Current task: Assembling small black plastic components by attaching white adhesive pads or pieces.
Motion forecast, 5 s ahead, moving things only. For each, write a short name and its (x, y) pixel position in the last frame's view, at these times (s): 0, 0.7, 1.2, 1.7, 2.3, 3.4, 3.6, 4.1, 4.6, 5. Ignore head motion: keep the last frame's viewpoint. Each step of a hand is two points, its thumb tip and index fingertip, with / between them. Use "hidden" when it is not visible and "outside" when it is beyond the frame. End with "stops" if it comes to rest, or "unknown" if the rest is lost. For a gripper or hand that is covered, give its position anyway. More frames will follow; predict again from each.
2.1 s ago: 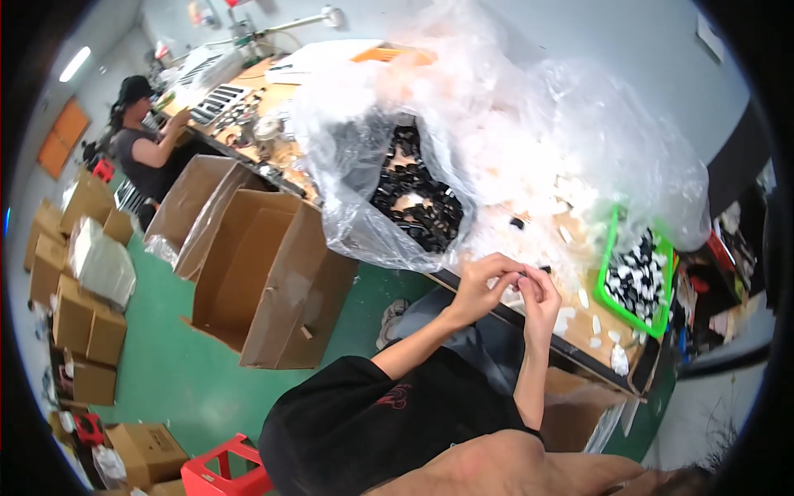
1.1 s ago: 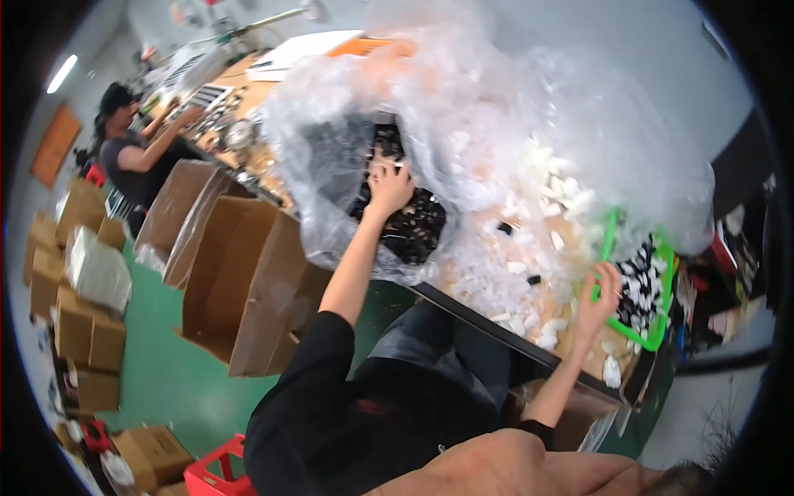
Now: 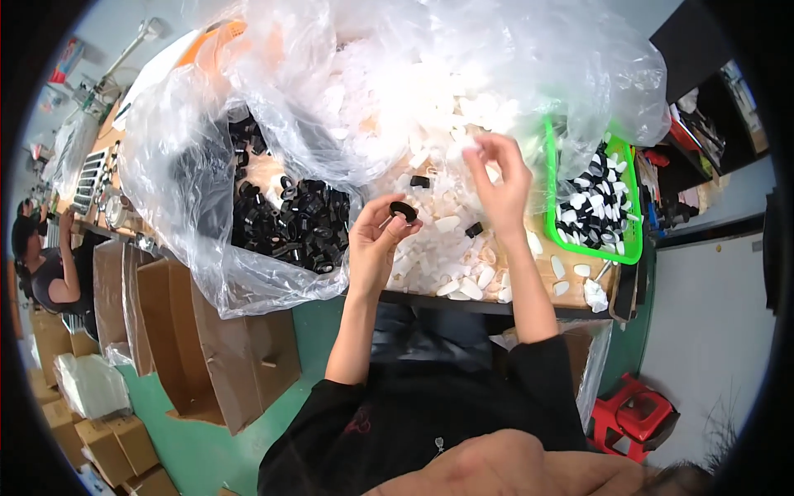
black oval plastic ring: (403, 211) (420, 227) (430, 228) (438, 232) (453, 226) (411, 246) (416, 240) (423, 243) (410, 237) (384, 229)
white oval plastic piece: (470, 144) (432, 225) (438, 231) (427, 235) (434, 234) hidden hidden hidden hidden hidden
left hand: (404, 219)/(405, 193) (419, 233)/(422, 205) (414, 226)/(414, 206) (423, 240)/(420, 238) (427, 232)/(435, 232) (417, 259)/(412, 237) (420, 252)/(415, 230) (424, 254)/(420, 231) (411, 249)/(409, 228) (388, 241)/(383, 222)
right hand: (469, 155)/(480, 143) (434, 232)/(450, 219) (429, 244)/(460, 219) (439, 248)/(452, 232) (456, 239)/(455, 231) (456, 210)/(452, 205) (448, 196)/(447, 190) (442, 245)/(442, 239) (453, 223)/(447, 215) (448, 199)/(445, 195)

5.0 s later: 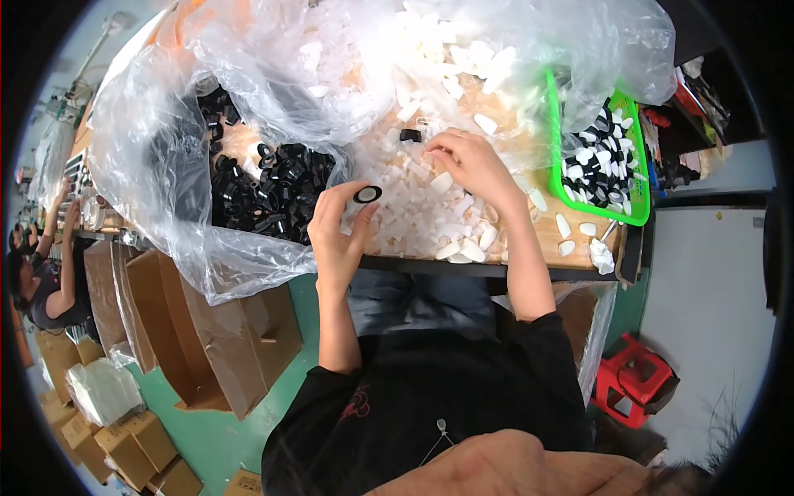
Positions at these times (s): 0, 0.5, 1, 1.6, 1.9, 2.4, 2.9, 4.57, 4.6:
black oval plastic ring: (367, 195) (412, 208) (428, 219) (435, 226) (577, 174) hidden hidden hidden hidden
black oval plastic ring: hidden hidden hidden hidden hidden (279, 196) (400, 189) (600, 224) (604, 225)
white oval plastic piece: (485, 123) (485, 123) (485, 123) (485, 123) (485, 123) (485, 123) (416, 192) (569, 217) (555, 209)
left hand: (373, 207)/(366, 187) (410, 217)/(406, 196) (429, 231)/(430, 210) (422, 231)/(430, 217) (315, 194)/(316, 172) (276, 189)/(270, 183) (392, 198)/(390, 173) (305, 191)/(292, 176) (318, 194)/(308, 177)
right hand: (436, 155)/(432, 151) (489, 211)/(490, 208) (446, 234)/(442, 222) (432, 229)/(441, 216) (577, 181)/(587, 169) (501, 123)/(500, 115) (424, 193)/(430, 172) (573, 219)/(579, 208) (561, 216)/(566, 204)

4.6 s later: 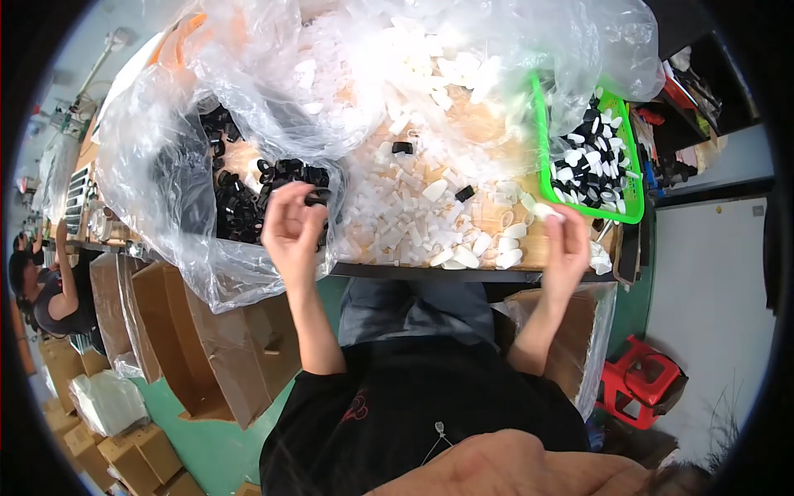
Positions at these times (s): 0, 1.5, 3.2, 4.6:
white oval plastic piece: (546, 212) (409, 218) (413, 212) hidden
black oval plastic ring: (318, 197) (414, 216) (431, 204) (398, 208)
left hand: (315, 206)/(305, 190) (394, 219)/(385, 200) (406, 212)/(406, 213) (401, 218)/(393, 195)
right hand: (552, 219)/(557, 207) (416, 232)/(445, 203) (434, 221)/(436, 208) (417, 212)/(409, 207)

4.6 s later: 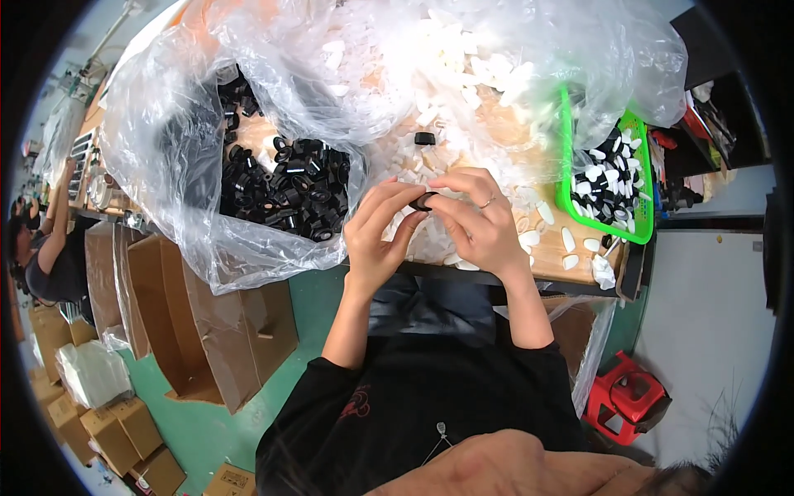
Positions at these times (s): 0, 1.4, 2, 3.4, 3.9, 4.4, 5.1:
black oval plastic ring: (423, 202) (431, 208) (444, 216) hidden hidden hidden hidden
black oval plastic ring: hidden hidden hidden (321, 201) (346, 196) (421, 206) (422, 204)
white oval plastic piece: hidden hidden hidden hidden (491, 100) (440, 209) (437, 209)
left hand: (424, 212)/(420, 188) (423, 220)/(422, 199) (442, 227)/(444, 209) (327, 195)/(326, 187) (355, 204)/(345, 187) (428, 221)/(421, 179) (416, 210)/(425, 182)
right hand: (442, 208)/(436, 203) (515, 197)/(514, 192) (461, 233)/(458, 222) (500, 142)/(493, 132) (491, 103)/(487, 90) (438, 212)/(448, 193) (434, 213)/(445, 199)

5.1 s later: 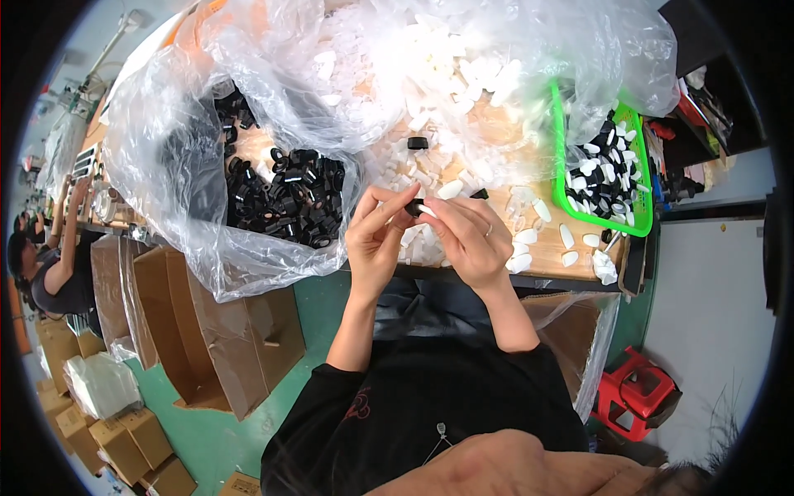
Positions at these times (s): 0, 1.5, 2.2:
black oval plastic ring: (414, 207) (438, 211) (443, 207)
left hand: (409, 214)/(416, 185) (418, 217)/(416, 221) (431, 218)/(432, 217)
right hand: (426, 215)/(435, 201) (442, 222)/(445, 213) (446, 219)/(446, 210)

